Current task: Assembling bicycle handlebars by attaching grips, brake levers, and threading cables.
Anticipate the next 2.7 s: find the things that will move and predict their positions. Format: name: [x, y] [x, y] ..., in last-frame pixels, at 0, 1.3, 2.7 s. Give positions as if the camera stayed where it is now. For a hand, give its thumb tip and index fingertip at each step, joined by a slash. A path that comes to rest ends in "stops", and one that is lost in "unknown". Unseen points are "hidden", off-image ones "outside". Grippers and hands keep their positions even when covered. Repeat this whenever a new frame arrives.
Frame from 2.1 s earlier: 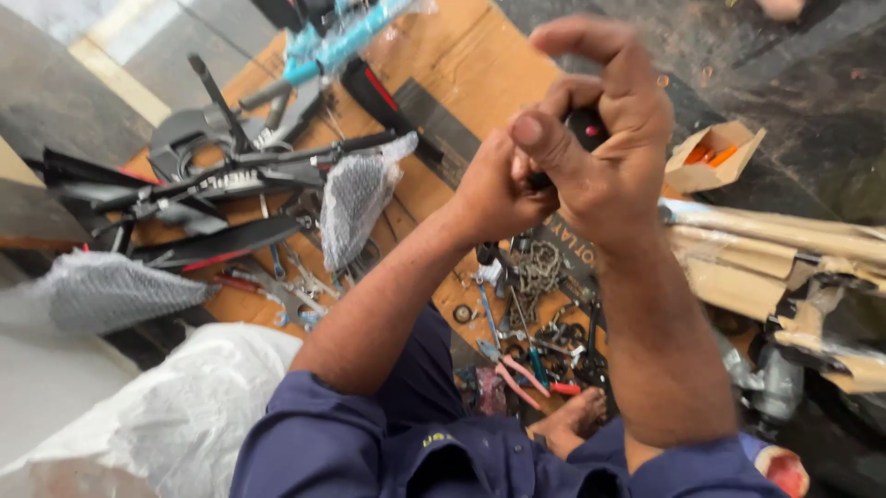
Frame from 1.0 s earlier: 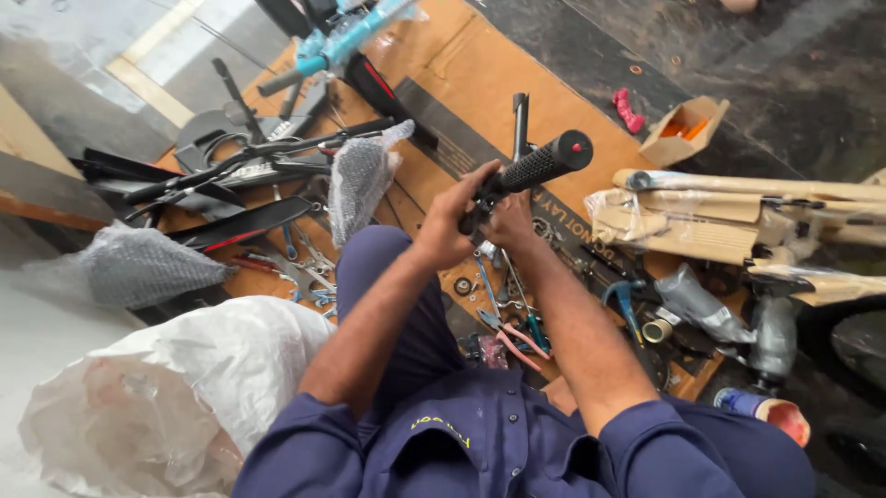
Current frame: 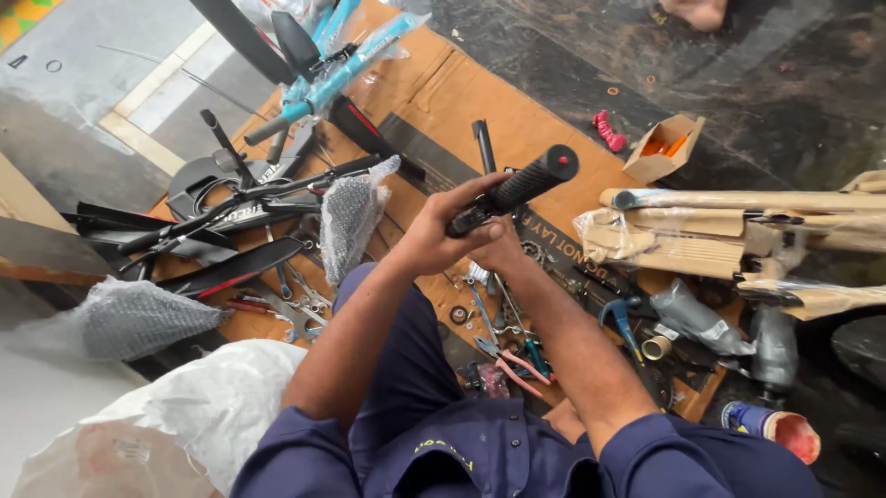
black handlebar with grips and brake levers: [491, 210] [471, 208] [499, 219]
left hand: [499, 238]/[510, 178] [478, 225]/[475, 177] [509, 233]/[506, 182]
right hand: [454, 239]/[456, 222] [523, 218]/[572, 183] [484, 227]/[466, 219]

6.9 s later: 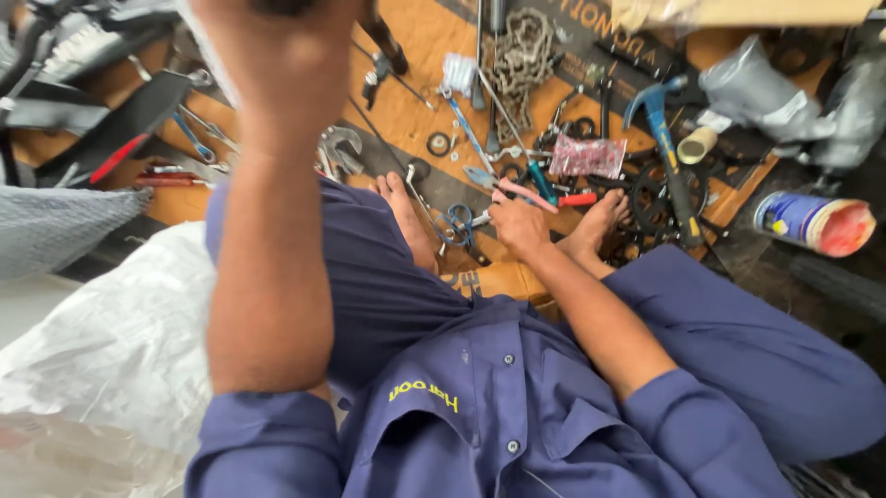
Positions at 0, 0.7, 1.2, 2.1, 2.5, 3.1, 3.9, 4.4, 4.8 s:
black handlebar with grips and brake levers: [346, 17] [354, 8] outside [383, 48] [382, 24] [366, 28] [411, 5] outside [430, 11]
metal allen key: hidden [457, 85] [409, 23] [403, 116] outside [414, 52] [418, 154] [489, 130] [505, 199]
left hand: outside [392, 22]/outside [387, 30]/outside [406, 76]/outside [396, 72]/outside [391, 75]/outside [410, 60]/outside outside outside
right hand: [495, 222]/[497, 217] [461, 81]/[462, 58] [399, 32]/[416, 12] [399, 130]/[415, 70] [390, 97]/outside [416, 58]/[425, 42] [413, 149]/[447, 77] [517, 113]/[554, 80] [496, 209]/[507, 200]

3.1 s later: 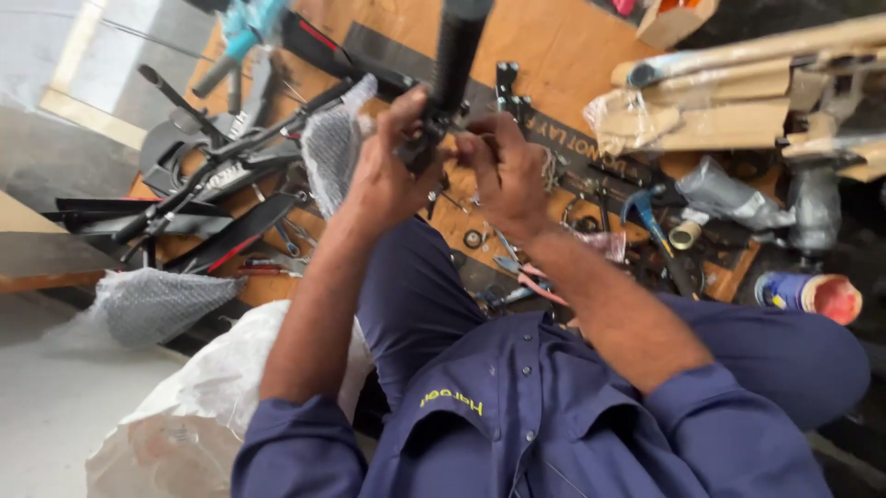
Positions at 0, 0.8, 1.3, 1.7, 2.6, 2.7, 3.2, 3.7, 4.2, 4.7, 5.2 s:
black handlebar with grips and brake levers: [432, 127] [457, 116] [447, 115] [467, 118] [481, 207] [482, 213] [481, 217] [484, 206] [471, 212] stops
metal allen key: [460, 133] [462, 176] [503, 163] [525, 280] hidden hidden hidden hidden hidden hidden hidden
bicycle chain: [527, 194] [527, 194] [527, 194] [527, 194] [527, 194] [527, 194] [571, 199] [587, 195] [579, 187] stops
left hand: [444, 151]/[417, 97] [456, 143]/[440, 90] [469, 110]/[458, 90] [503, 92]/[501, 83] [548, 296]/[549, 297] [542, 300]/[545, 303] [543, 305]/[548, 311] [548, 307]/[551, 306] [554, 270]/[553, 261] [417, 188]/[407, 195] [429, 224]/[416, 224]
right hand: [461, 133]/[466, 130] [459, 173]/[479, 135] [517, 152]/[536, 135] [518, 288]/[527, 281] [546, 250]/[553, 240] [543, 234]/[554, 215] [587, 208]/[596, 199] [545, 215]/[563, 180] [541, 245]/[549, 226] [532, 240]/[539, 227] [540, 249]/[549, 233]

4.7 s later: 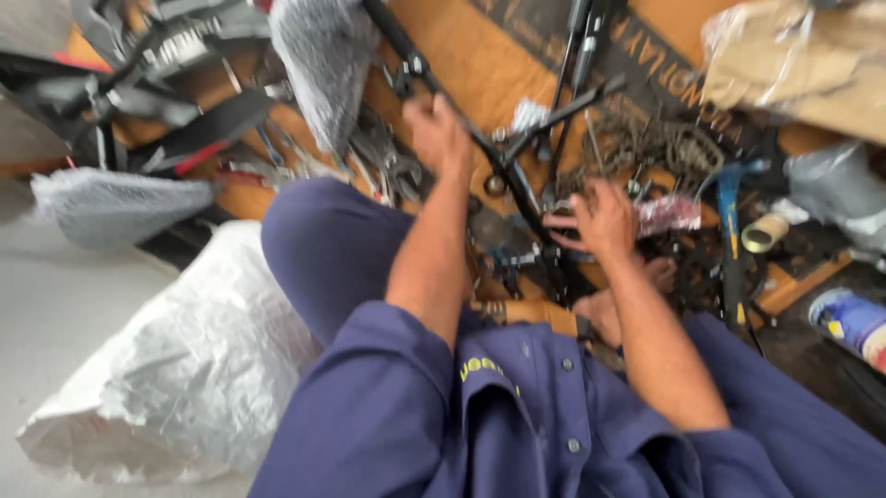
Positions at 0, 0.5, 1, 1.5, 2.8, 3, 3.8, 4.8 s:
black handlebar with grips and brake levers: [501, 160] [501, 160] [501, 160] [501, 160] [513, 138] [523, 126] [613, 117] [651, 344]
black cable housing: [433, 127] [432, 119] [436, 123] [475, 119] [450, 106] [462, 96] [513, 85] [586, 90]
silver inner brake cable: hidden [582, 207] [543, 216] [574, 222] outside outside outside [807, 308]
left hand: [440, 97]/[426, 101] [451, 132]/[435, 128] [434, 109]/[442, 115] [480, 108]/[487, 111] [440, 60]/[470, 82] [457, 55]/[473, 67] [562, 8]/outside [684, 138]/[664, 53]
right hand: [574, 194]/[587, 178] [580, 212]/[597, 191] [549, 226]/[538, 205] [588, 234]/[598, 223] outside outside outside [740, 211]/[756, 155]

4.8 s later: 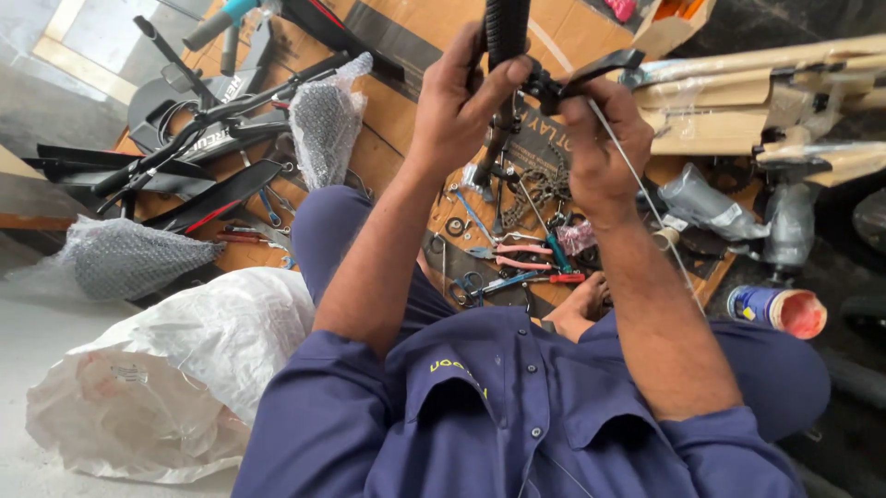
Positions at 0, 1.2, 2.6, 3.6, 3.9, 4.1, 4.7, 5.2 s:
black handlebar with grips and brake levers: [507, 97] hidden [503, 113] [485, 98] [478, 93] [502, 81] [537, 47] [525, 61]
black cable housing: [478, 62] [413, 199] outside outside outside outside outside outside
silver inner brake cable: [630, 166] hidden outside [643, 172] [643, 201] [619, 234] [612, 244] [599, 175]
left hand: [523, 66]/[508, 42] [393, 167]/[408, 177] [578, 110]/[537, 76] [577, 39]/[537, 15] [569, 39]/[528, 21] [579, 45]/[533, 32] [585, 42]/[532, 34] [590, 18]/outside

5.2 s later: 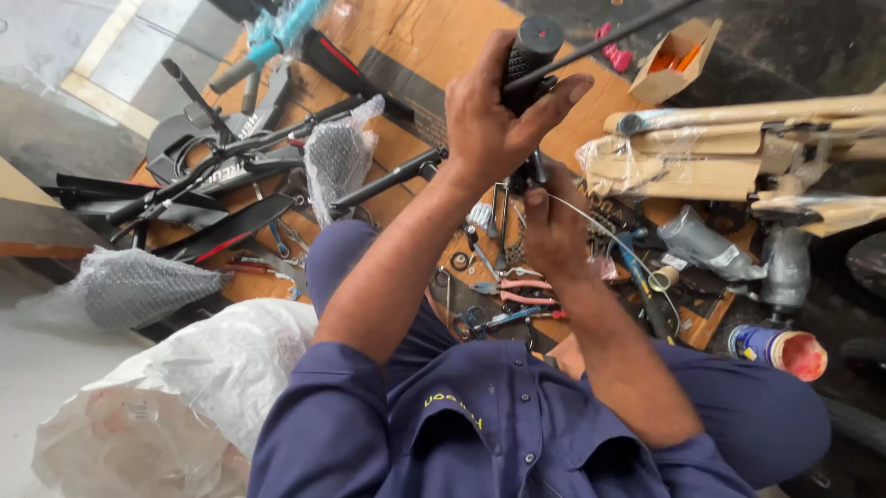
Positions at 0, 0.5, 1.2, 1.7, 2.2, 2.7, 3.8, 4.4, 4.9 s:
black handlebar with grips and brake levers: [523, 138] [508, 116] [485, 134] [497, 135] [502, 139] [501, 143] [501, 143] [477, 135] [472, 143]
black cable housing: [581, 53] [593, 72] [596, 8] [612, 35] [614, 41] [614, 47] [608, 48] [544, 15] [555, 20]
silver inner brake cable: [595, 224] [511, 227] [481, 221] [625, 112] [631, 100] [584, 111] [539, 133] [506, 133] [494, 146]
left hand: [584, 88]/[538, 57] [542, 53]/[535, 24] [547, 102]/[565, 18] [568, 97]/[586, 20] [583, 92]/[601, 19] [583, 95]/[602, 25] [576, 95]/[595, 20] [537, 70]/[539, 22] [526, 72]/[534, 21]
right hand: [530, 182]/[535, 170] [492, 237]/[493, 224] [474, 216]/[473, 213] [580, 124]/[644, 84] [626, 100]/[680, 74] [581, 113]/[587, 105] [529, 142]/[526, 136] [493, 142]/[493, 141] [486, 152]/[490, 155]

